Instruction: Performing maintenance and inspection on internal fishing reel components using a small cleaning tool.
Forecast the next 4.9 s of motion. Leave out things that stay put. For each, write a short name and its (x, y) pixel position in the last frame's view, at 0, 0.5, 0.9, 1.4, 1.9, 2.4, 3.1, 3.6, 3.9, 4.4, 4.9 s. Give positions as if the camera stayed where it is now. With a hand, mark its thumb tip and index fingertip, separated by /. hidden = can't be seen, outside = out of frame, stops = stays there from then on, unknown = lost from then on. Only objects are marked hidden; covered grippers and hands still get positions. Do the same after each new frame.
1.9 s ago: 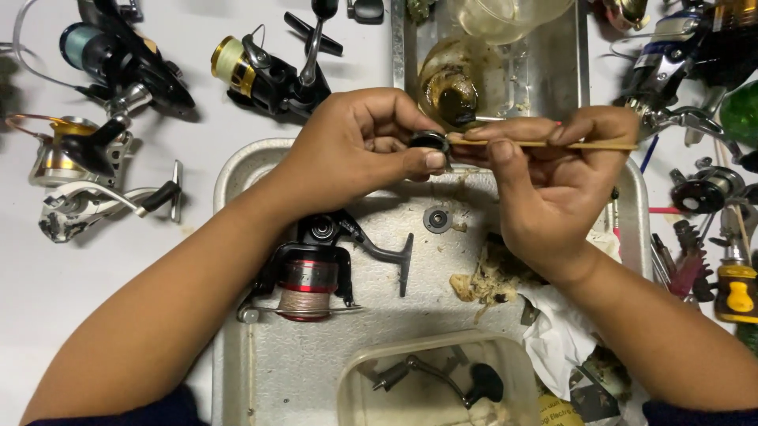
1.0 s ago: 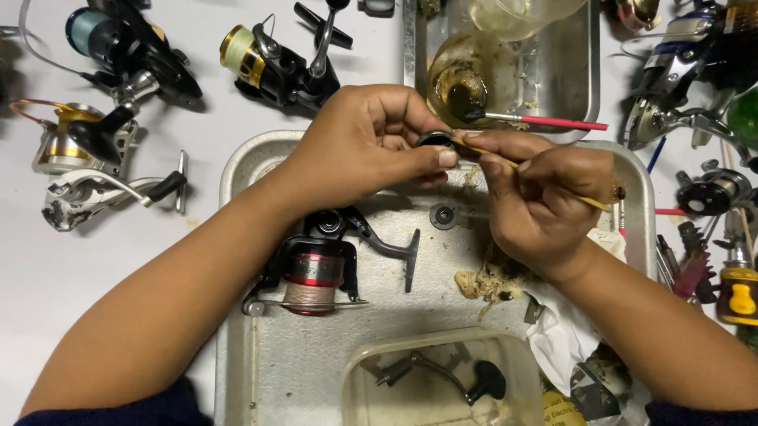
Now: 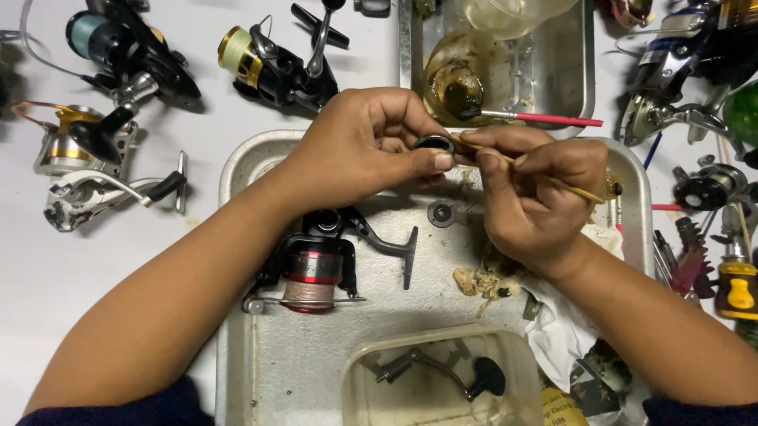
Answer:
thin wooden stick: (527, 170) (538, 165) (548, 161) (548, 142) (535, 147) (522, 147) (541, 149) (538, 151) (534, 155) (551, 146) (544, 151)
left hand: (450, 166)/(437, 147) (452, 166)/(444, 145) (451, 163)/(449, 143) (450, 164)/(454, 142) (449, 162)/(447, 148) (450, 159)/(444, 147) (451, 161)/(450, 145) (453, 161)/(444, 148) (449, 161)/(441, 148) (458, 160)/(458, 128) (458, 168)/(453, 143)
right hand: (488, 152)/(528, 162) (498, 150)/(549, 156) (508, 144)/(557, 151) (507, 137)/(551, 134) (492, 144)/(533, 139) (484, 146)/(526, 141) (499, 143)/(545, 140) (498, 146)/(541, 144) (490, 150)/(534, 147) (509, 137)/(557, 141) (496, 141)/(541, 141)

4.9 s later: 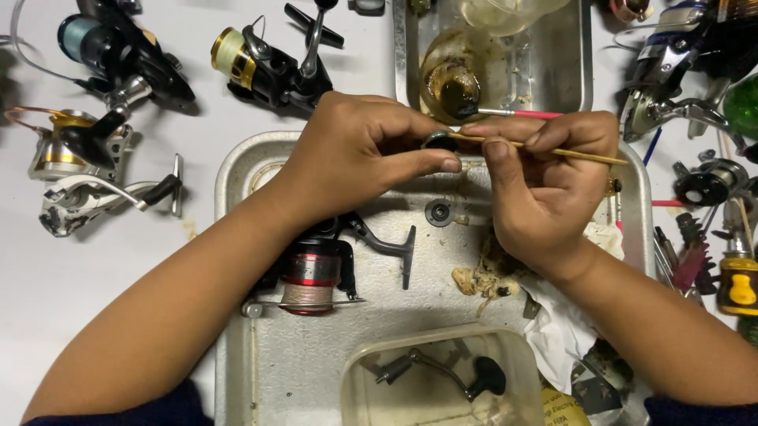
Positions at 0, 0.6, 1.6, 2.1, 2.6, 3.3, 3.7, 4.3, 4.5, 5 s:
thin wooden stick: (539, 149) (528, 159) (540, 148) (538, 148) (533, 165) (539, 157) (539, 160) (528, 163) (538, 162) (541, 162)
left hand: (453, 167)/(447, 142) (452, 172)/(436, 161) (453, 170)/(438, 153) (452, 168)/(440, 155) stops
right hand: (491, 140)/(536, 139) (480, 152)/(521, 152) (497, 139)/(542, 141) (494, 142)/(537, 141) (488, 156)/(530, 160) (493, 150)/(538, 150) (496, 151)/(539, 155) (481, 155)/(522, 157) (493, 153)/(535, 156) (494, 152)/(542, 157)

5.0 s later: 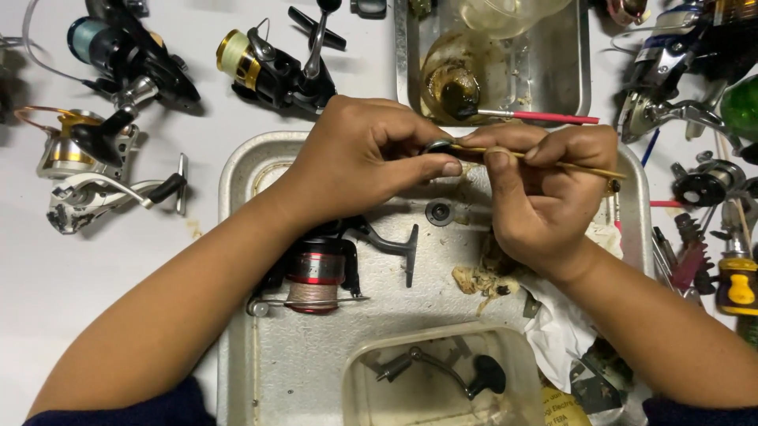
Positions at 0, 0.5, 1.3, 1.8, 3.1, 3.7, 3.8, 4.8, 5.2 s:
small round black reel cap: (442, 148) (442, 150) (436, 149) (437, 151) (437, 137) (434, 147) (432, 149) (431, 152) (427, 153)
thin wooden stick: (539, 161) (540, 164) (528, 166) (531, 162) (547, 144) (530, 158) (529, 160) (534, 163) (524, 171)
left hand: (456, 169)/(445, 154) (458, 175)/(450, 156) (452, 172)/(442, 156) (452, 173)/(440, 158) (453, 158)/(446, 129) (454, 163)/(441, 148) (450, 160)/(439, 149) (454, 164)/(429, 160) (447, 162)/(426, 160)
right hand: (493, 152)/(539, 156) (493, 154)/(540, 159) (475, 155)/(520, 159) (481, 155)/(527, 158) (506, 141)/(547, 138) (487, 153)/(531, 154) (483, 154)/(524, 156) (490, 154)/(532, 157) (476, 160)/(511, 166)

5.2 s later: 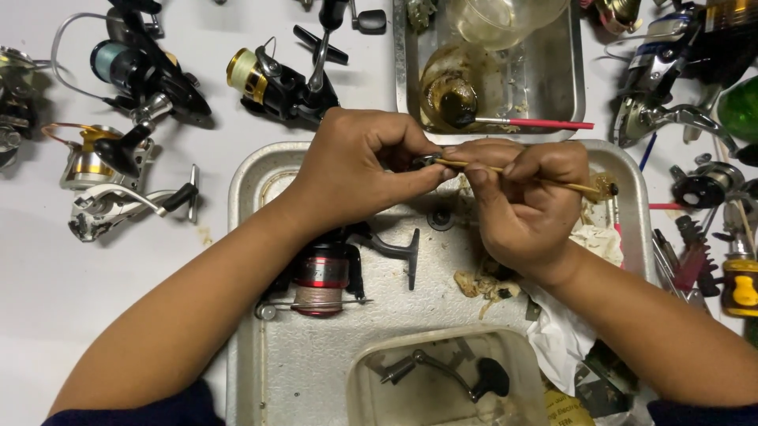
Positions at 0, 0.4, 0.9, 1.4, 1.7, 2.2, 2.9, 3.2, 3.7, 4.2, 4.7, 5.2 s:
small round black reel cap: (425, 160) (427, 158) (428, 161) (434, 153) (432, 147) (432, 152) (436, 159) (435, 159) (432, 161) (435, 162) (434, 139) (434, 140)
thin wooden stick: (519, 175) (524, 177) (519, 174) (538, 148) (538, 152) (532, 151) (538, 160) (539, 164) (525, 175) (535, 167) (543, 151) (536, 150)
left hand: (445, 168)/(425, 166) (451, 171)/(426, 165) (450, 176)/(433, 165) (449, 179)/(446, 154) (447, 171)/(450, 137) (447, 175)/(449, 140) (448, 180)/(454, 148) (448, 180)/(453, 149) (451, 184)/(451, 153) (450, 185)/(449, 151) (441, 168)/(451, 122) (438, 169)/(451, 118)
right hand: (473, 166)/(506, 170) (477, 165)/(518, 172) (469, 164)/(487, 172) (495, 144)/(536, 142) (494, 145)/(533, 143) (491, 145)/(529, 144) (498, 151)/(536, 153) (498, 156)/(534, 157) (478, 167)/(519, 169) (493, 157)/(534, 161) (499, 150)/(504, 139) (496, 147)/(509, 138)

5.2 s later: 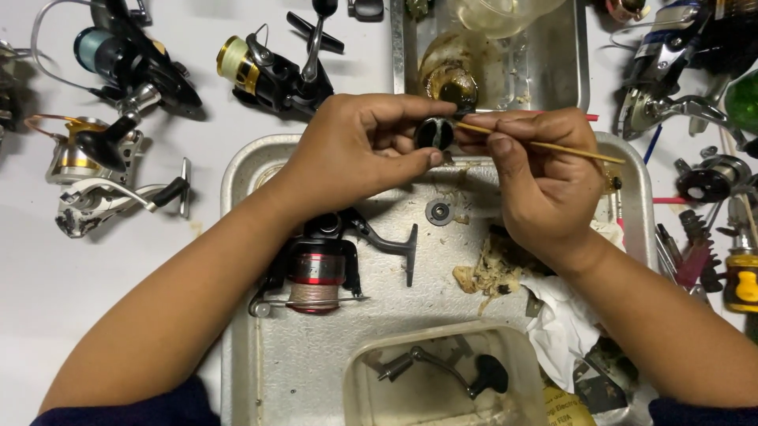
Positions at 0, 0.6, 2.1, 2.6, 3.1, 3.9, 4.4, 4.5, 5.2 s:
small round black reel cap: (434, 133) (429, 131) (427, 135) (422, 133) (423, 132) (425, 130) (417, 137) stops
thin wooden stick: (540, 143) (529, 158) (517, 175) (512, 172) (514, 165) (520, 155) (510, 170) (506, 172) (506, 160)
left hand: (438, 163)/(452, 110) (438, 141)/(452, 116) (419, 134)/(448, 127) (414, 134)/(446, 129) (421, 132)/(446, 124) (423, 130)/(449, 118) (413, 134)/(440, 135) (414, 136)/(438, 137) (413, 135)/(441, 130)
right hand: (498, 141)/(512, 131) (484, 152)/(499, 143) (472, 164)/(485, 159) (469, 165)/(481, 158) (471, 159)/(484, 154) (477, 150)/(487, 140) (466, 163)/(479, 160) (463, 167)/(476, 160) (467, 157)/(475, 149)

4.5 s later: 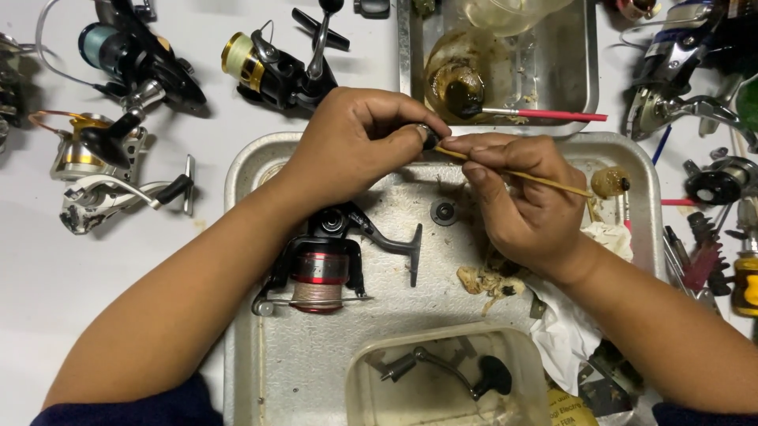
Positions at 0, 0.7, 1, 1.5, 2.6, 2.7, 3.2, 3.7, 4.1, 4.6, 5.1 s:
small round black reel cap: (423, 136) (423, 134) (420, 136) (424, 132) (437, 130) (438, 131) (443, 145) stops
thin wooden stick: (514, 172) (515, 160) (510, 163) (515, 157) (532, 152) (530, 153) (523, 161) (544, 153) (546, 150) (542, 151) (531, 160)
left hand: (421, 134)/(445, 135) (420, 133)/(448, 129) (420, 136)/(444, 137) (427, 130)/(450, 127) (434, 135)/(457, 114) (436, 139)/(458, 116) (442, 158)/(459, 125) (443, 161)/(462, 135) (448, 163)/(463, 137) (448, 166)/(461, 140) (446, 166)/(461, 145)
right hand: (471, 166)/(484, 160) (474, 156)/(483, 149) (472, 163)/(484, 157) (473, 153)/(479, 145) (489, 148)/(500, 136) (486, 148)/(497, 138) (479, 150)/(491, 150) (498, 148)/(510, 145) (506, 145)/(518, 139) (500, 147)/(514, 140) (487, 152)/(501, 152)

